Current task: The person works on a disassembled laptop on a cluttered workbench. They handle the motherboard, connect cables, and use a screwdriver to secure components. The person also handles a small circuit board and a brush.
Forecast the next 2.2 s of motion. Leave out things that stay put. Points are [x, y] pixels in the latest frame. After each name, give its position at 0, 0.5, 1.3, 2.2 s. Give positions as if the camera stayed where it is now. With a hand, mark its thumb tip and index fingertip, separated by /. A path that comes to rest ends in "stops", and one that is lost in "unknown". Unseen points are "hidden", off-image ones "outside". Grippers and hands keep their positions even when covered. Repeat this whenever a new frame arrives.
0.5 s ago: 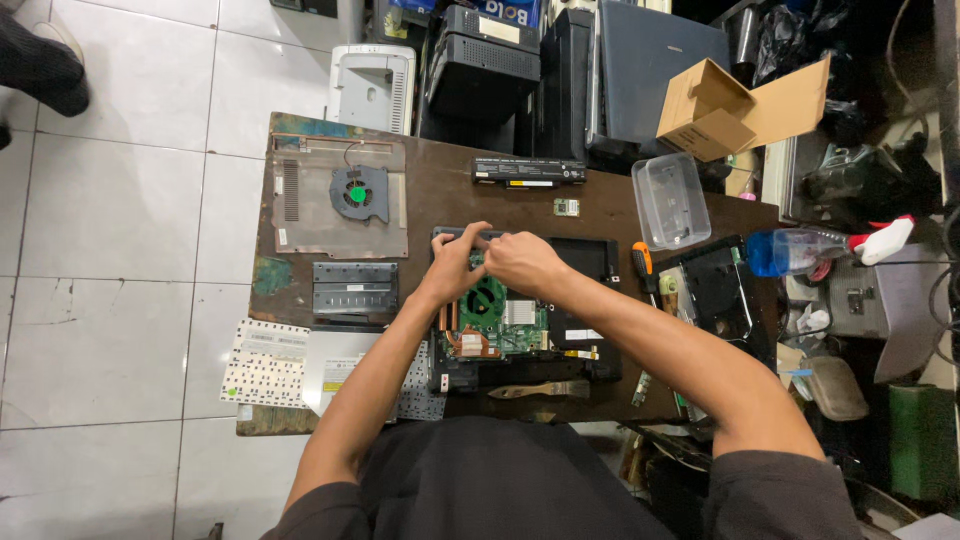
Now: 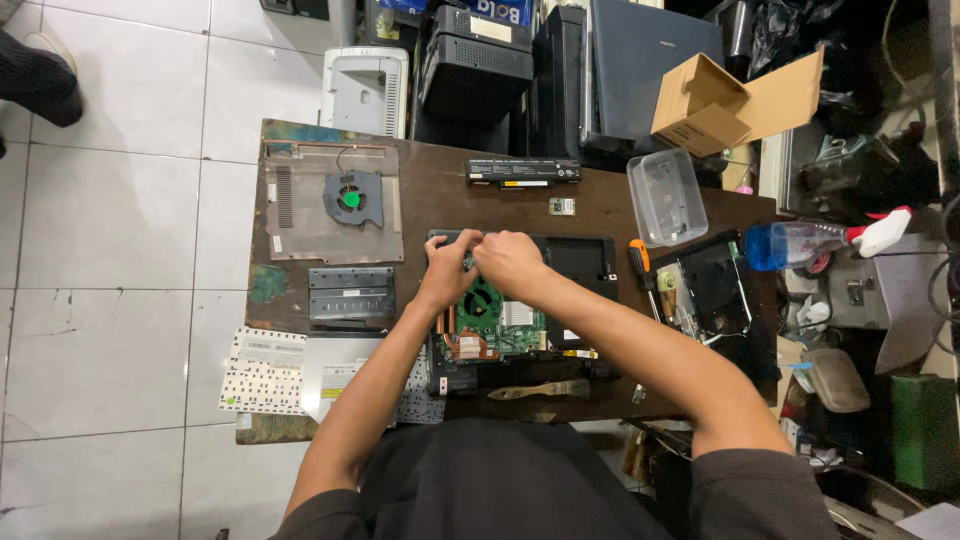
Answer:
left hand: [478, 268]/[482, 241] [480, 271]/[485, 240] [442, 264]/[454, 241] [441, 279]/[446, 254]

